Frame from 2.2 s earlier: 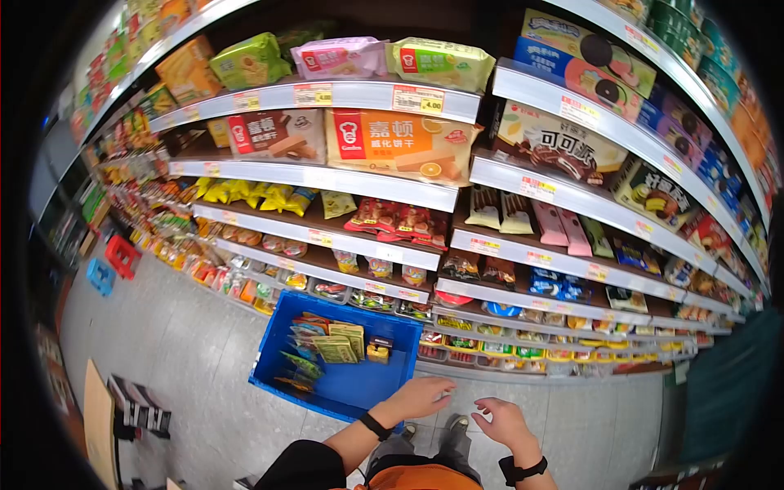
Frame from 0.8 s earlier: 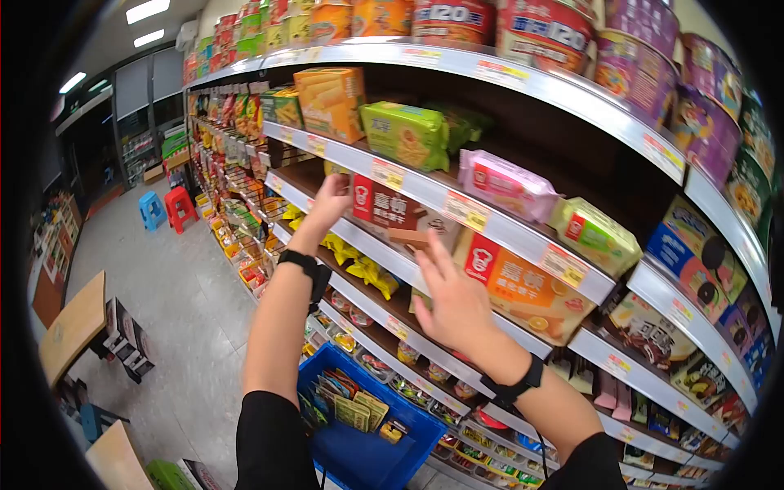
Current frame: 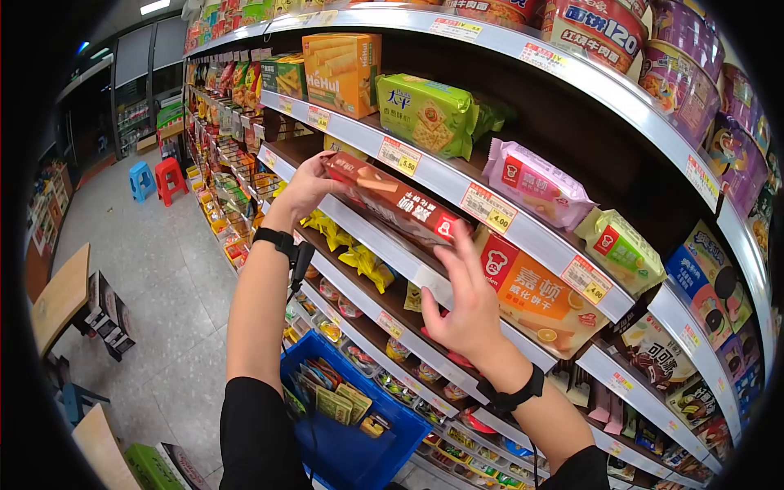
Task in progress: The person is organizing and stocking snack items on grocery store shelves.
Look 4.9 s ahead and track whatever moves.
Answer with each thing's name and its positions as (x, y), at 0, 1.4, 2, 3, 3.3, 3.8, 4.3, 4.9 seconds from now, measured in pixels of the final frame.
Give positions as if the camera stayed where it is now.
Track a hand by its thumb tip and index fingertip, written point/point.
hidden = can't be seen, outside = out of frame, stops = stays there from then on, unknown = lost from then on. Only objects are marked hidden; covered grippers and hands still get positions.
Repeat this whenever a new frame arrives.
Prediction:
brown Garden wafer pack: (394, 203) (357, 448) (374, 434) (383, 436) stops
orange Garden wafer pack: (537, 294) (537, 294) (537, 294) (537, 294) (528, 311) (528, 304) (439, 388) (358, 455)
left hand: (350, 183)/(351, 154) (360, 455)/(366, 454) (384, 446)/(381, 447) (452, 319)/(436, 270) (504, 279)/(490, 231) (483, 288)/(485, 235) (385, 410)/(351, 366) (362, 459)/(368, 453)
right hand: (433, 285)/(445, 242) (442, 481)/(438, 476) (463, 481)/(458, 477) (549, 418)/(559, 400) (576, 391)/(602, 361) (580, 373)/(611, 342) (522, 414)/(533, 403) (450, 480)/(449, 475)

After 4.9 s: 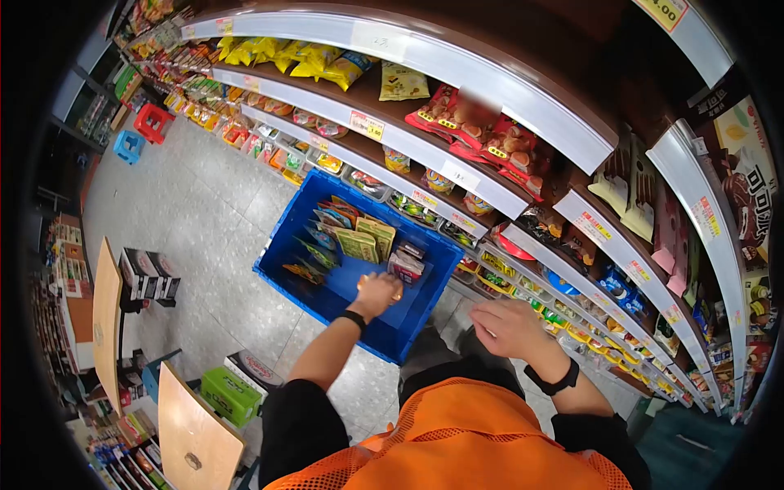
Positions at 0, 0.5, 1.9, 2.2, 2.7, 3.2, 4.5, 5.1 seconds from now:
orange Garden wafer pack: (382, 287) (393, 280) (411, 280) (405, 285) (407, 279) stops
orange and brown snack bag: (540, 225) (540, 225) (540, 225) (540, 225) (540, 225) (540, 225) (536, 320) (396, 322)
left hand: (387, 291)/(393, 282) (411, 283)/(412, 278) (410, 275)/(403, 277) (400, 282)/(394, 282) (404, 277)/(403, 276) (521, 274)/(526, 253) (518, 348)/(523, 329) (390, 336)/(378, 318)
right hand: (475, 321)/(474, 313) (520, 346)/(519, 343) (536, 367)/(535, 365) (519, 352)/(519, 351) (522, 351)/(521, 348) (555, 348)/(555, 346) (559, 348)/(572, 306) (422, 311)/(424, 302)

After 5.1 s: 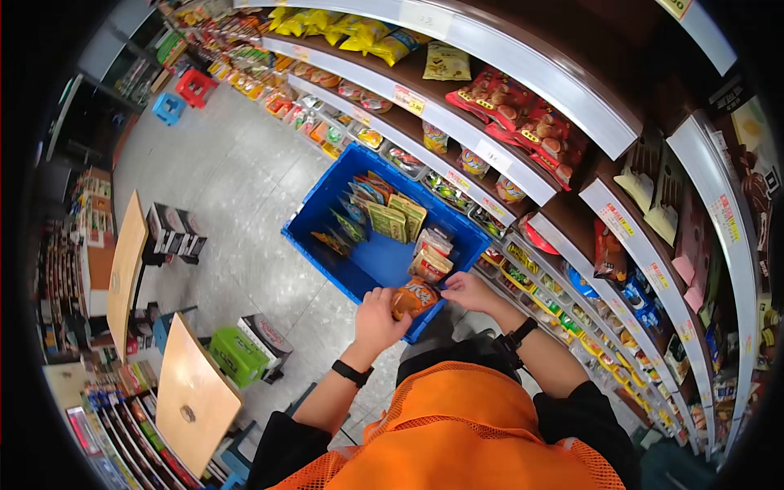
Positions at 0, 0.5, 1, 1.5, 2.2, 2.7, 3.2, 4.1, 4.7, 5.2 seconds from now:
red and brown snack bag: (609, 254) (609, 254) (609, 254) (603, 269) (586, 255) (471, 279) (392, 286) (387, 285) (400, 292) (411, 284)
left hand: (406, 310)/(396, 290) (419, 288)/(405, 279) (413, 306)/(412, 294) (457, 286)/(448, 287) (601, 274)/(595, 269) (466, 297)/(466, 294) (391, 276)/(381, 282) (391, 273)/(382, 271) (404, 279)/(393, 275) (403, 276)/(405, 269)
right hand: (441, 291)/(444, 283) (487, 325)/(494, 315) (507, 340)/(513, 331) (611, 284)/(635, 267) (602, 302)/(622, 280) (538, 362)/(540, 349) (495, 326)/(502, 326) (486, 323)/(490, 323) (505, 336)/(508, 336) (503, 332)/(507, 332)

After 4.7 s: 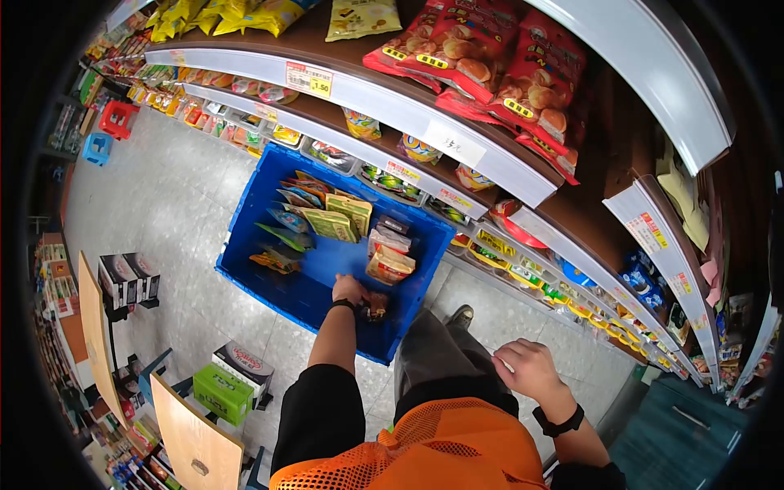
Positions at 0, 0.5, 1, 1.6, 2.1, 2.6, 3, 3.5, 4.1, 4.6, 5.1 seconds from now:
red and brown snack bag: (364, 298) (373, 289) (381, 289) stops
blue Oreo pack: (638, 274) (638, 274) (638, 274) (638, 274) (635, 277) (646, 287) (629, 324) (350, 288) hidden hidden hidden
left hand: (364, 285)/(352, 283) (363, 285)/(363, 276) (381, 280)/(377, 277) (631, 307)/(639, 286) (627, 279)/(623, 257) (647, 281)/(646, 260) (630, 336)/(643, 315) (357, 292)/(336, 290) (358, 288)/(348, 290) (357, 287)/(353, 289) (383, 281)/(373, 280)
right hand: (498, 357)/(501, 357) (495, 354)/(499, 353) (513, 359)/(518, 357) (649, 332)/(661, 324) (641, 303)/(660, 283) (649, 306)/(661, 292) (631, 336)/(651, 327) (491, 330)/(492, 316) (506, 346)/(509, 340) (517, 359)/(520, 355) (565, 349)/(568, 343)

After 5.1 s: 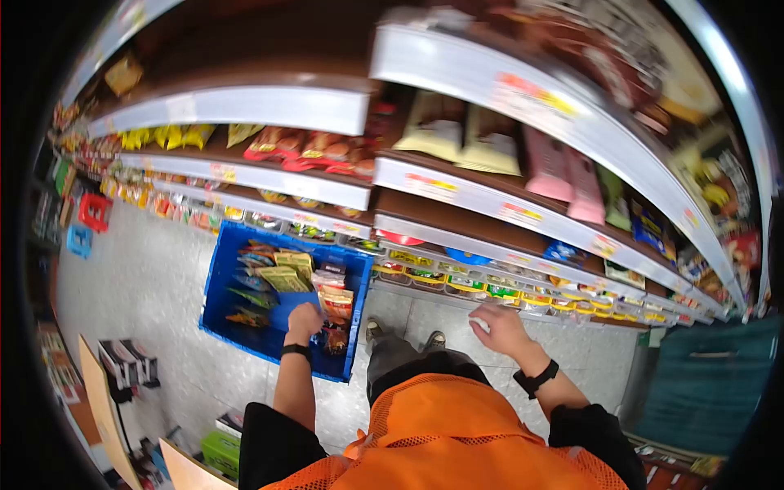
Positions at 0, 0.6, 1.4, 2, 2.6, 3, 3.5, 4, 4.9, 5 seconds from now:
blue and brown Oreo pack: (564, 254) (569, 256) (492, 324) (289, 331) (313, 324) stops
green and white cracker packet: (625, 276) (625, 276) (625, 276) (625, 276) (625, 276) (625, 276) (625, 276) (620, 275) (577, 335) (543, 345)
left hand: (321, 311)/(314, 312) (558, 261)/(549, 237) (481, 335)/(472, 317) (292, 333)/(282, 334) (319, 328)/(313, 329) (305, 324)/(303, 324) (419, 296)/(413, 293) (606, 280)/(599, 261) (570, 327)/(558, 323) (541, 347)/(532, 340)
right hand: (472, 323)/(473, 317) (577, 260)/(586, 251) (503, 314)/(504, 295) (372, 337)/(368, 329) (402, 347)/(402, 340) (399, 342)/(399, 335) (497, 322)/(497, 314) (647, 284)/(658, 282) (615, 311)/(612, 314) (584, 316)/(585, 318)

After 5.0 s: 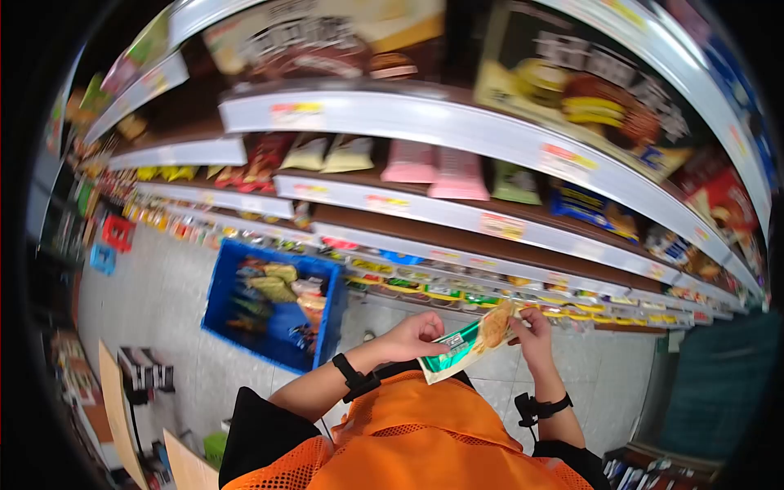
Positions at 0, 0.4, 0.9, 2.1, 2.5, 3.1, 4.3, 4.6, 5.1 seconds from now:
green and white cracker packet: (468, 343) (321, 325) (253, 320) (298, 335) (288, 344) stops
left hand: (449, 342)/(439, 335) (294, 333)/(298, 324) (246, 323)/(248, 326) (289, 340)/(292, 346) (273, 318)/(273, 327) (431, 335)/(426, 329) (475, 390)/(476, 384) (467, 381)/(469, 375) (375, 421)/(374, 414)
right hand: (516, 311)/(519, 313) (356, 299)/(364, 298) (314, 325)/(320, 318) (335, 323)/(338, 317) (338, 316)/(345, 307) (491, 346)/(496, 336) (513, 379)/(515, 371) (506, 379)/(507, 373) (415, 392)/(412, 387)

